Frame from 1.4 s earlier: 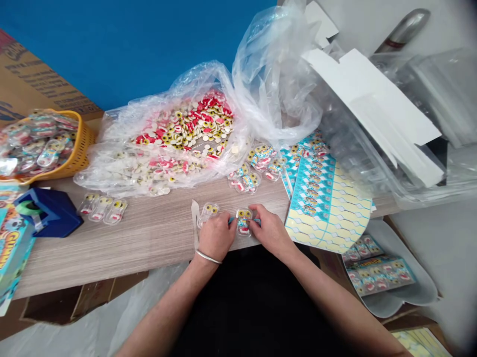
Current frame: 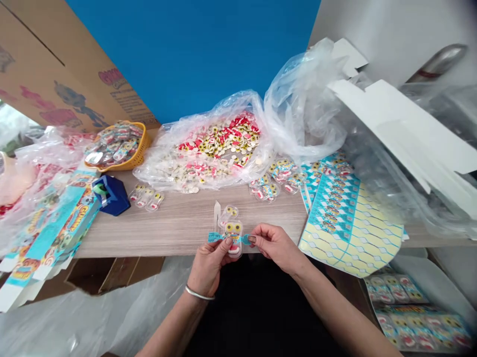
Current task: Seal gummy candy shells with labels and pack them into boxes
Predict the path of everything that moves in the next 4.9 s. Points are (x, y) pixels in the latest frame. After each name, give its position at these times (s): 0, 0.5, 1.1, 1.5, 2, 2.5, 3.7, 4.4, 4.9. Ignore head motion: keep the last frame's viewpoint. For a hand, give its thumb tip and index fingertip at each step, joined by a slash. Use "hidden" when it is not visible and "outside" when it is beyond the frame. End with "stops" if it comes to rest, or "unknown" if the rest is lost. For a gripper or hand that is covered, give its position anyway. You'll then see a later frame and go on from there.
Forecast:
clear gummy candy shell: (233, 237) (265, 232) (271, 223) (267, 229) (272, 215) (293, 184) hidden hidden hidden
blue printed label strip: (231, 238) (260, 233) (267, 225) (267, 231) (273, 216) hidden hidden hidden hidden
blue printed label strip: hidden hidden hidden hidden hidden hidden (335, 220) (375, 216) (182, 201)
left hand: (234, 239)/(234, 241) (268, 236)/(267, 240) (256, 220)/(250, 222) (267, 223)/(265, 224) (265, 221)/(264, 214) (278, 214)/(277, 214) (315, 232)/(317, 230) (330, 234)/(335, 237) (183, 214)/(182, 218)
right hand: (248, 238)/(253, 245) (266, 235)/(262, 237) (274, 222)/(274, 225) (269, 227)/(268, 233) (277, 212)/(279, 205) (297, 185)/(294, 185) (330, 222)/(327, 227) (365, 233)/(370, 230) (221, 229)/(225, 204)

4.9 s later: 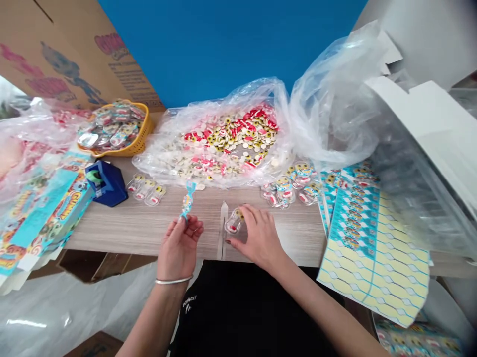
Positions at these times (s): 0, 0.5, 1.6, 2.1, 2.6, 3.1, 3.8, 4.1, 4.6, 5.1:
clear gummy candy shell: (235, 221) (256, 239) (258, 239) (255, 243) (235, 255) (232, 260) (261, 262) (258, 248) (278, 242) (278, 249)
blue printed label strip: (187, 202) (240, 224) (257, 237) (254, 244) (231, 253) (229, 260) (258, 262) (255, 249) (275, 246) (278, 254)
left hand: (188, 218)/(186, 221) (230, 229)/(230, 235) (252, 231)/(245, 239) (248, 239)/(239, 238) (226, 268)/(222, 270) (235, 262)/(236, 263) (270, 276)/(267, 277) (269, 252)/(262, 247) (264, 243)/(254, 242) (279, 248)/(274, 237)
right hand: (228, 236)/(235, 208) (257, 253)/(256, 226) (269, 240)/(268, 229) (264, 244)/(262, 233) (245, 252)/(241, 242) (246, 255)/(249, 238) (271, 270)/(267, 265) (270, 248)/(267, 245) (285, 246)/(281, 245) (286, 252)/(281, 254)

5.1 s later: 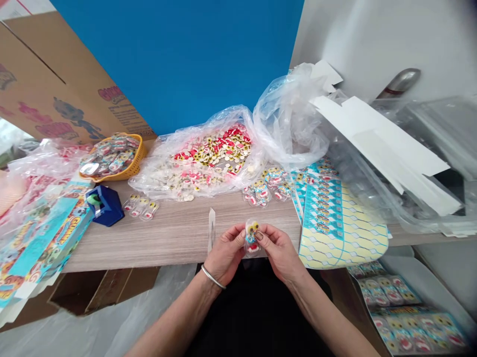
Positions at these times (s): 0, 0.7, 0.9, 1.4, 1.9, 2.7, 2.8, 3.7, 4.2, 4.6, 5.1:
clear gummy candy shell: (252, 236) (287, 189) (284, 189) (285, 190) (285, 190) (285, 190) (285, 190) hidden hidden hidden hidden
clear gummy candy shell: (149, 210) (149, 210) (149, 210) (149, 210) (149, 210) (149, 210) (149, 210) (149, 210) (144, 216) (207, 240) (239, 234)
blue printed label strip: (251, 239) (287, 190) (283, 189) hidden hidden hidden hidden hidden hidden hidden hidden
blue printed label strip: hidden hidden hidden hidden hidden (328, 220) (329, 221) (172, 215) (93, 247) (149, 225) (222, 215)
yellow and blue label sheet: (339, 218) (339, 218) (339, 218) (339, 226) (345, 230) (345, 222) (343, 223) (333, 225) stops
left hand: (250, 232)/(249, 227) (250, 223)/(248, 219) (254, 226)/(252, 225) (309, 229)/(304, 219) (315, 235)/(310, 230) (316, 237)/(329, 236) (316, 237)/(328, 239) (164, 224)/(166, 225) (85, 258)/(90, 256) (138, 235)/(144, 233) (212, 222)/(215, 223)
right hand: (255, 235)/(254, 240) (293, 184)/(296, 186) (292, 178)/(291, 184) (322, 236)/(324, 225) (314, 229)/(310, 226) (332, 220)/(328, 225) (335, 220)/(331, 225) (200, 236)/(190, 229) (140, 225)/(144, 215) (206, 249)/(202, 236) (240, 249)/(244, 223)

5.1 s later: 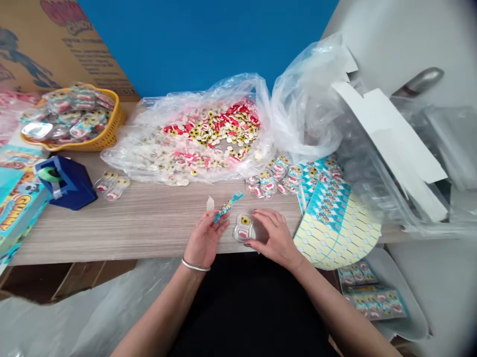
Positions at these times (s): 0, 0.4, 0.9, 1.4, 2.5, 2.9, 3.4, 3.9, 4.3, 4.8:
blue printed label strip: (227, 206) (236, 211) (247, 232) (246, 231) (246, 257) (251, 260) (245, 251) (251, 239) (247, 235) (244, 229)
left hand: (215, 214)/(217, 214) (226, 217)/(226, 218) (245, 232)/(238, 235) (243, 226)/(237, 211) (239, 252)/(248, 248) (243, 257)/(259, 257) (238, 244)/(246, 241) (242, 233)/(246, 221) (238, 227)/(240, 231) (235, 222)/(235, 209)
right hand: (244, 244)/(249, 216) (244, 239)/(248, 215) (261, 235)/(263, 212) (255, 231)/(257, 225) (248, 224)/(244, 222) (249, 216)/(250, 217) (253, 170)/(246, 161) (260, 243)/(259, 248) (255, 236)/(257, 229) (252, 227)/(253, 217)

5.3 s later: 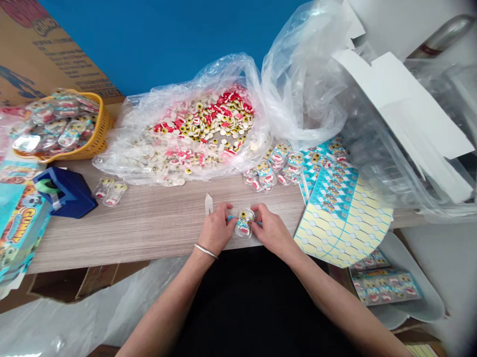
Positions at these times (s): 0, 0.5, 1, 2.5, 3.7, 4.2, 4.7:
clear gummy candy shell: (244, 223) (223, 243) (208, 263) (266, 233) (252, 215) (286, 153) hidden
blue printed label strip: (244, 224) (221, 243) (207, 263) (262, 236) (252, 219) (286, 154) hidden
left hand: (234, 219)/(232, 210) (210, 252)/(204, 254) (207, 261)/(207, 259) (268, 232)/(257, 227) (251, 221)/(251, 214) (161, 209)/(163, 205) (119, 187)/(111, 182)
right hand: (253, 223)/(251, 212) (232, 239)/(229, 229) (216, 256)/(213, 244) (268, 226)/(270, 226) (254, 217)/(255, 221) (293, 145)/(293, 150) unknown

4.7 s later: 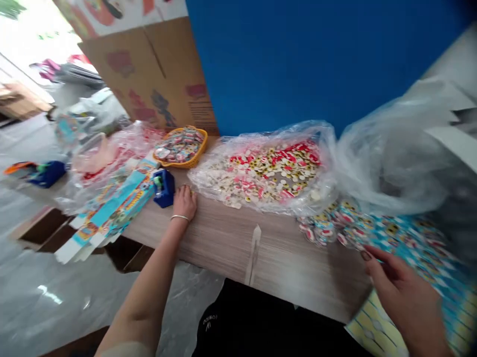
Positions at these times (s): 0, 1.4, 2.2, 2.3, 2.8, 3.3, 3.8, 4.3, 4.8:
blue printed label strip: hidden hidden hidden hidden hidden (439, 309) (434, 302) (452, 313) (326, 273)
yellow and blue label sheet: (391, 322) (460, 331) (464, 325) (461, 322) (459, 318) (455, 320) (459, 323) (455, 333) (455, 333)
left hand: (196, 193)/(191, 188) (383, 298)/(386, 298) (425, 319)/(408, 304) (425, 319)/(406, 304) (418, 311)/(405, 303) (419, 311)/(407, 305) (407, 315)/(425, 315) (418, 301)/(412, 307) (320, 267)/(308, 269)

